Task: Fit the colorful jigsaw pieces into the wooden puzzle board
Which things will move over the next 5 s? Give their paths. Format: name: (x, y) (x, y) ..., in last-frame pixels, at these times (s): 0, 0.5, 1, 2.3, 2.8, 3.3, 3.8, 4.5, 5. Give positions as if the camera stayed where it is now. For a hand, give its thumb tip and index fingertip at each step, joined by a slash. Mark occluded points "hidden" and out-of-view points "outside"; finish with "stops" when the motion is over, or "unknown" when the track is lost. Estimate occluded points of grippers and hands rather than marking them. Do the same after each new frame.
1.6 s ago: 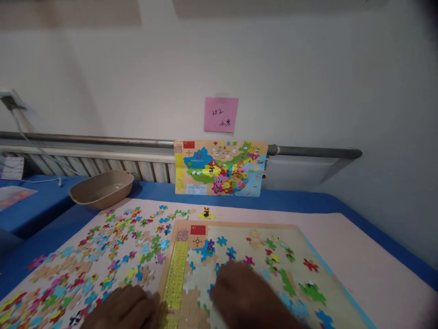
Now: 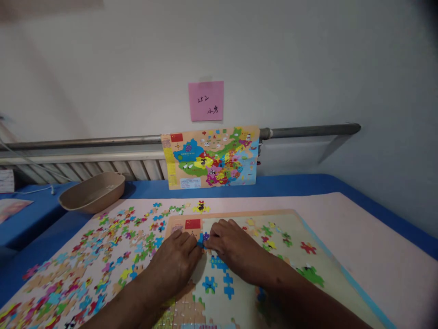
small blue jigsaw piece: (201, 240) (201, 239) (202, 240) hidden hidden (216, 214) stops
left hand: (195, 255)/(195, 259) (192, 253)/(197, 259) (191, 263)/(201, 258) (195, 217)/(196, 222) (215, 209)/(213, 215) (194, 236)/(200, 243) (201, 248)/(198, 254) (200, 246)/(199, 250) (205, 249)/(203, 254)
right hand: (209, 247)/(212, 252) (209, 245)/(211, 250) (209, 246)/(208, 250) (208, 245)/(205, 250) (208, 245)/(202, 249) (215, 239)/(215, 247) (210, 245)/(213, 254) (211, 244)/(211, 252) (211, 243)/(215, 252)

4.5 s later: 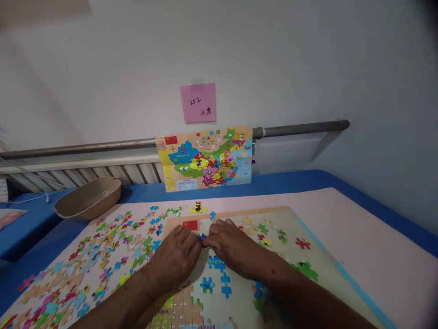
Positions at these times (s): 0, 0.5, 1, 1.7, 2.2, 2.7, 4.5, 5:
mostly blue jigsaw piece with tan edge: hidden hidden hidden hidden (199, 229) hidden (212, 213) (213, 212)
tan and blue jigsaw piece: hidden hidden hidden hidden (203, 228) (223, 211) (222, 212) (219, 214)
left hand: (198, 247)/(197, 251) (202, 250)/(200, 255) (201, 252)/(202, 256) (191, 237)/(187, 242) (198, 234)/(198, 241) (188, 220)/(194, 224) (215, 211)/(211, 209) (220, 211)/(209, 210)
right hand: (208, 244)/(208, 252) (209, 244)/(212, 252) (208, 245)/(211, 253) (207, 242)/(207, 248) (202, 230)/(196, 236) (222, 207)/(222, 211) (224, 212)/(222, 208) (220, 214)/(223, 211)

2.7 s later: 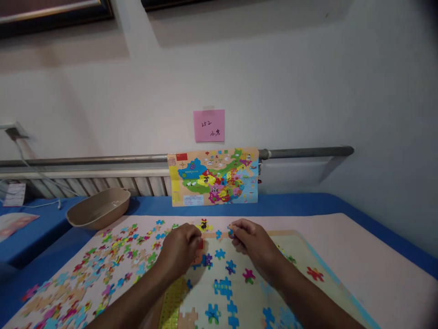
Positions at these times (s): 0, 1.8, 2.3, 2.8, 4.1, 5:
left hand: (194, 238)/(200, 243) (223, 231)/(219, 229) stops

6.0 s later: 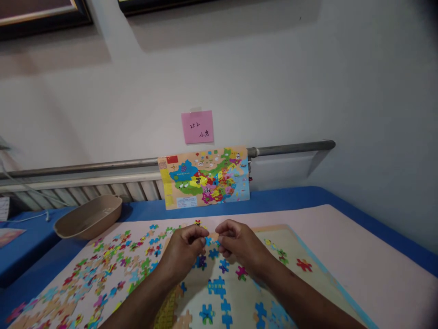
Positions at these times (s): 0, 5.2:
mostly blue jigsaw piece with tan edge: (207, 240) (194, 279)
tan and blue jigsaw piece: (218, 241) (200, 275)
left hand: (209, 240)/(207, 236) (196, 281)/(192, 274)
right hand: (220, 238)/(216, 232) (199, 272)/(200, 259)

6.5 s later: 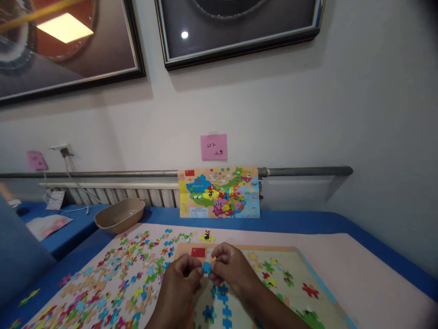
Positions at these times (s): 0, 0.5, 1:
left hand: (204, 268)/(201, 271) (203, 266)/(199, 268) (200, 255)/(195, 258)
right hand: (212, 264)/(213, 254) (208, 256)/(212, 254) (205, 261)/(212, 260)

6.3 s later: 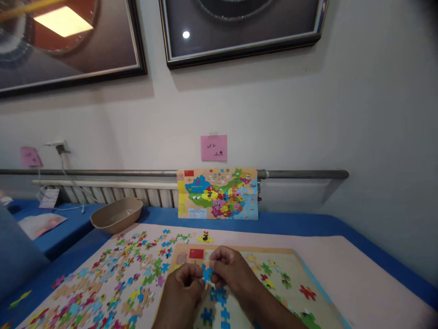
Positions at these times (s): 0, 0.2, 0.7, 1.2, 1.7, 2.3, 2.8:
mostly blue jigsaw piece with tan edge: (205, 272) (206, 273) (205, 269) (211, 257) (214, 251) (210, 262) (210, 264)
tan and blue jigsaw piece: (210, 271) (210, 271) (210, 264) (215, 254) (220, 246) (215, 259) (215, 261)
left hand: (205, 279)/(204, 279) (204, 280)/(205, 280) (206, 270)/(203, 268) (213, 254)/(210, 256) (219, 251)/(217, 252) (207, 259)/(206, 267) (208, 262)/(205, 270)
right hand: (210, 261)/(210, 262) (209, 263)/(210, 263) (210, 255)/(212, 256) (213, 247)/(217, 247) (216, 247)/(217, 245) (212, 254)/(213, 254) (214, 256)/(216, 257)

